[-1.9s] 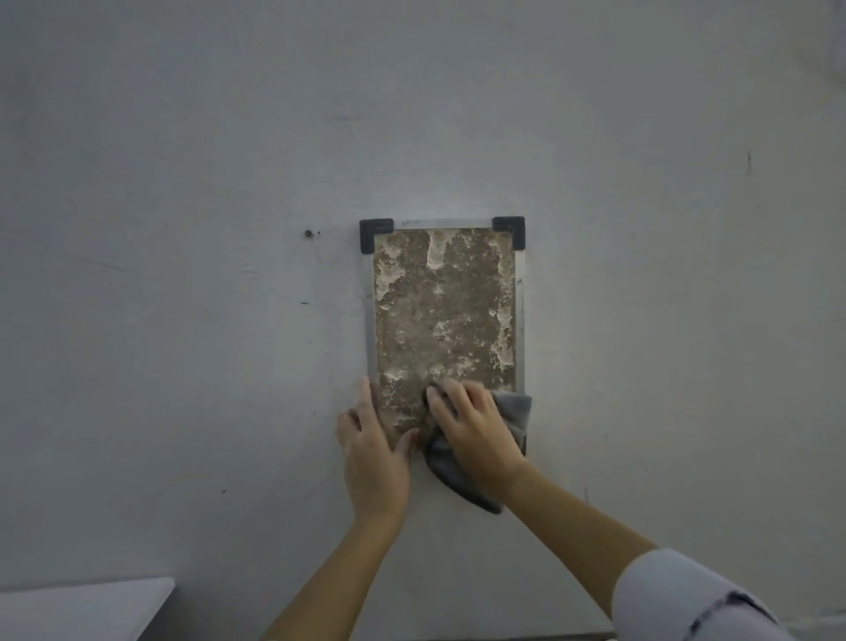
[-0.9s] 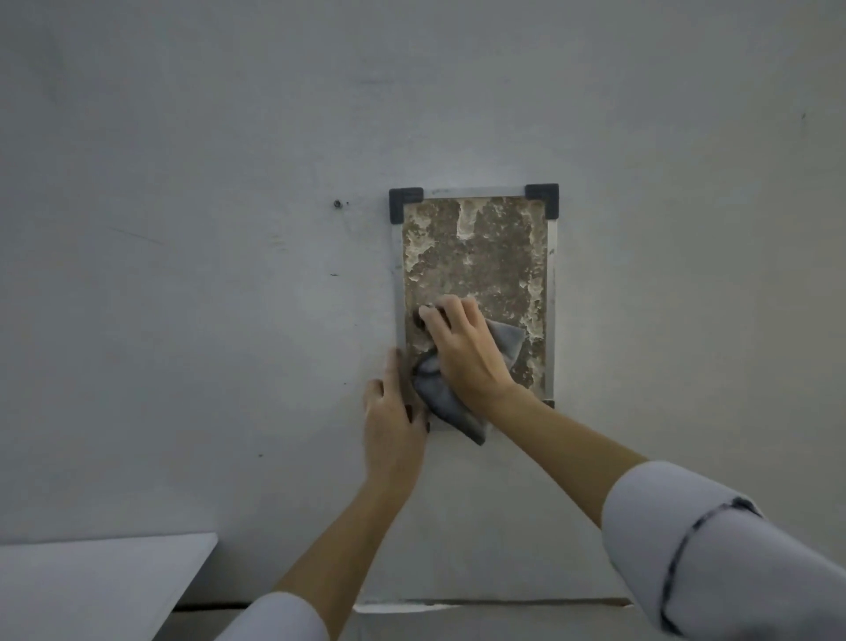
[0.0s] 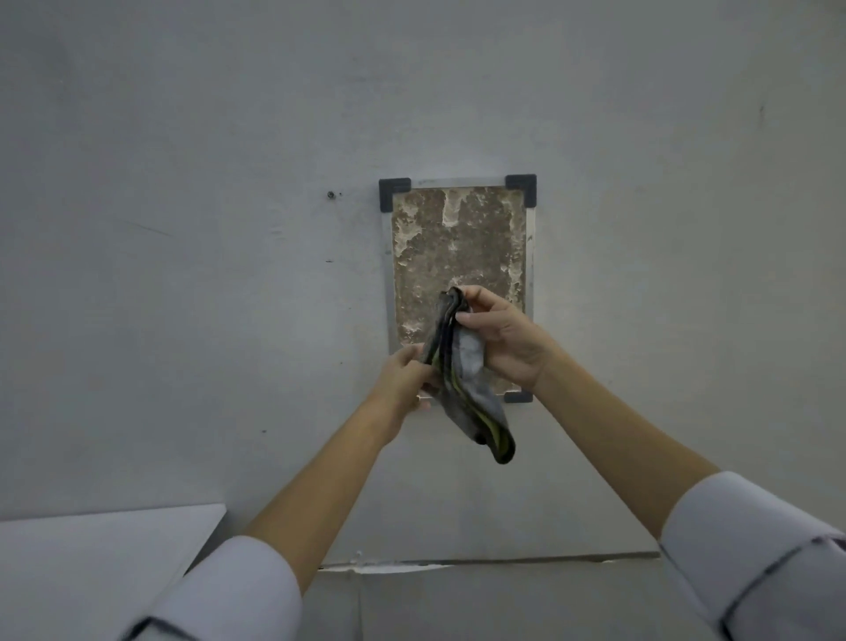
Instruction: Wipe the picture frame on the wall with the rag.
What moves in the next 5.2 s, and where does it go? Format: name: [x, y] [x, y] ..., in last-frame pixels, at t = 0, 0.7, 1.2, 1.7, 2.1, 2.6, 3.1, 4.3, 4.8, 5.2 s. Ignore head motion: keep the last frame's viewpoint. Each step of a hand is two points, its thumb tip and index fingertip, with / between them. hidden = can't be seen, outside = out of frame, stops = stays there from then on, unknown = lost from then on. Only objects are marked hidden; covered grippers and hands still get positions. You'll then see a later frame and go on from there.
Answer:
gray rag: [463, 373] [432, 374] [405, 338] [401, 337] [400, 331] [401, 292] [393, 268] [424, 226] [439, 239] [464, 243]
left hand: [445, 377]/[445, 364] [421, 322]/[422, 320] [423, 300]/[416, 291] [458, 355]/[420, 298] [430, 327]/[423, 295] [422, 289]/[425, 267] [415, 265]/[423, 237] [446, 223]/[457, 196] [458, 237]/[475, 211] [486, 245]/[505, 220]
right hand: [453, 322]/[454, 301] [525, 322]/[499, 309] [488, 337]/[496, 282] [486, 338]/[495, 284] [488, 341]/[497, 287] [495, 347]/[498, 292] [465, 365]/[495, 289] stops

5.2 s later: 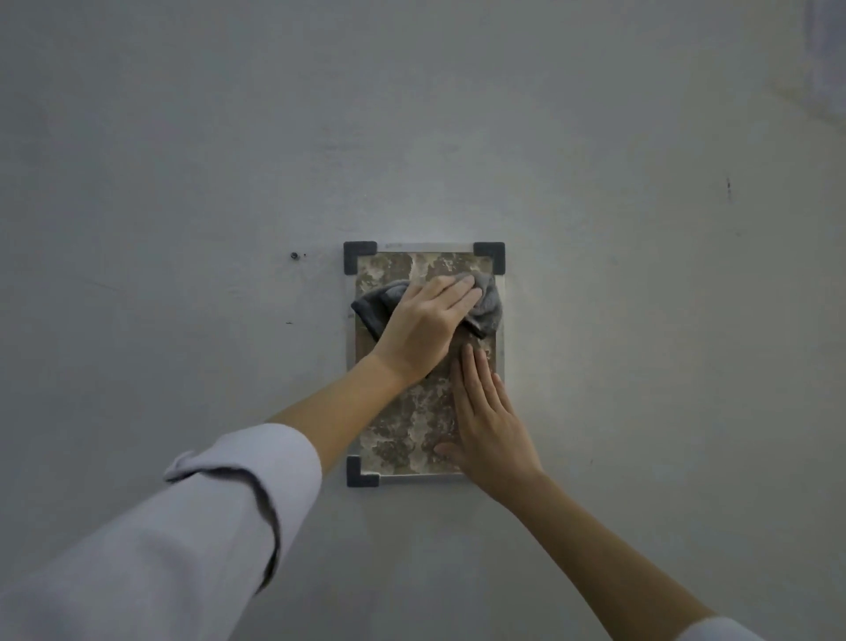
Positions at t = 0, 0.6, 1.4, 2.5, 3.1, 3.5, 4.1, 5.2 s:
gray rag: [428, 311] [443, 325] [435, 381] [407, 349] [384, 382] [367, 364] [336, 314] [338, 504]
left hand: [452, 313]/[471, 288] [467, 328]/[490, 305] [467, 386]/[487, 370] [435, 352]/[454, 332] [417, 384]/[433, 368] [391, 362]/[406, 346] [352, 307]/[368, 287] [353, 492]/[377, 482]
right hand: [433, 444]/[463, 361] [445, 438]/[462, 370] [504, 356]/[487, 290] [507, 364]/[488, 302] [485, 380]/[488, 310] [435, 402]/[473, 323] [442, 415]/[464, 335] [435, 434]/[459, 345]

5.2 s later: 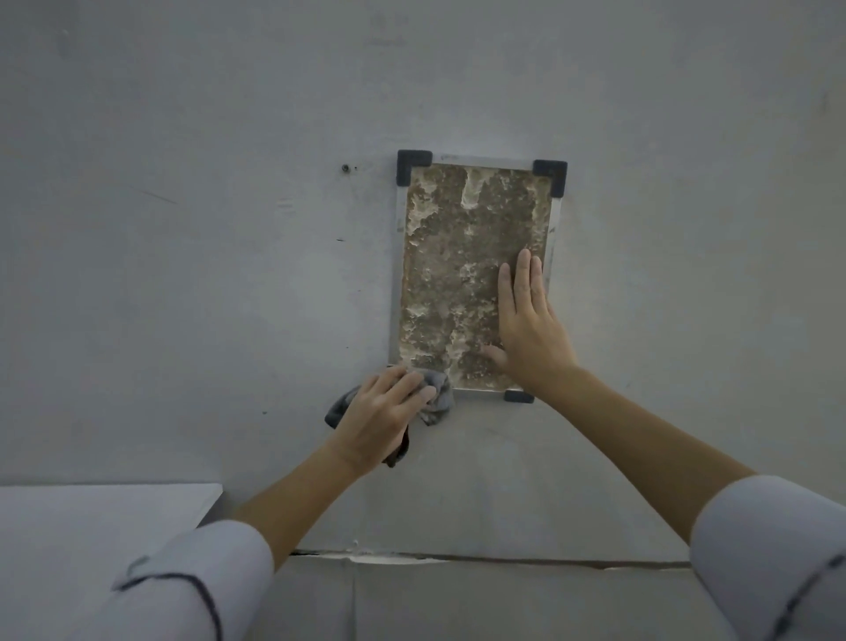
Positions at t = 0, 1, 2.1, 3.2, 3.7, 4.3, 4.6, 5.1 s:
gray rag: [393, 408] [450, 374] [425, 403] [408, 357] [400, 388] [403, 296] [396, 352] [407, 227]
left hand: [405, 399]/[428, 390] [472, 375]/[489, 365] [446, 403]/[465, 402] [421, 346]/[438, 335] [411, 383]/[424, 371] [408, 287]/[418, 268] [404, 338]/[416, 323] [413, 220]/[424, 201]
right hand: [482, 351]/[512, 265] [544, 335]/[515, 277] [539, 333]/[521, 276] [540, 330]/[522, 277] [518, 336]/[522, 283] [478, 364]/[517, 287] stops

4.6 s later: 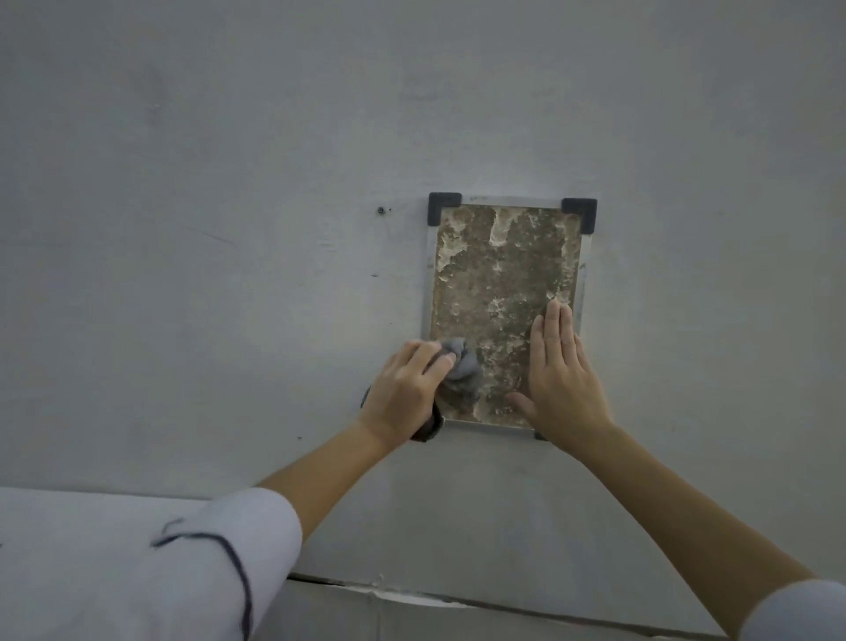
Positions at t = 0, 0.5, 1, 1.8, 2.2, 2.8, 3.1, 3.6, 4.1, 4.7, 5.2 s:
gray rag: [423, 383] [435, 263] [437, 271] [475, 231] [491, 307] [523, 277] [518, 321] [487, 407] [467, 389] [445, 427] [396, 510]
left hand: [431, 370]/[444, 355] [442, 256]/[452, 239] [452, 263]/[463, 249] [484, 228]/[506, 212] [510, 302]/[532, 291] [548, 275]/[565, 263] [545, 327]/[560, 313] [504, 411]/[528, 403] [491, 388]/[506, 378] [443, 416]/[443, 389] [387, 459]/[387, 461]
right hand: [509, 400]/[546, 320] [507, 396]/[545, 320] [507, 404]/[546, 321] [504, 400]/[545, 318] [511, 403]/[547, 326] [517, 393]/[546, 327] [582, 368]/[571, 324] [540, 388]/[559, 306] [557, 383]/[560, 307] [495, 403]/[504, 401] [410, 457]/[403, 456]

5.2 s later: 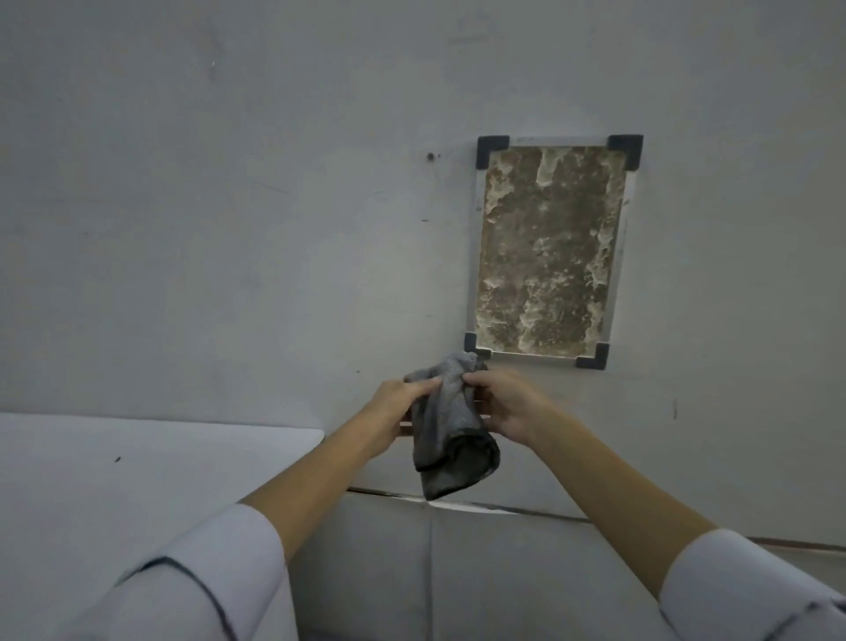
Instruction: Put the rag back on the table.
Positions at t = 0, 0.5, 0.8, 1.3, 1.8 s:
gray rag: [451, 424] [352, 452] [299, 442] [263, 448] [265, 455]
left hand: [442, 382]/[440, 386] [329, 411]/[322, 404] [262, 433]/[281, 405] [229, 440]/[254, 414] [231, 444]/[240, 430]
right hand: [462, 381]/[454, 380] [376, 423]/[377, 436] [328, 437]/[325, 430] [286, 445]/[295, 428] [279, 454]/[285, 441]

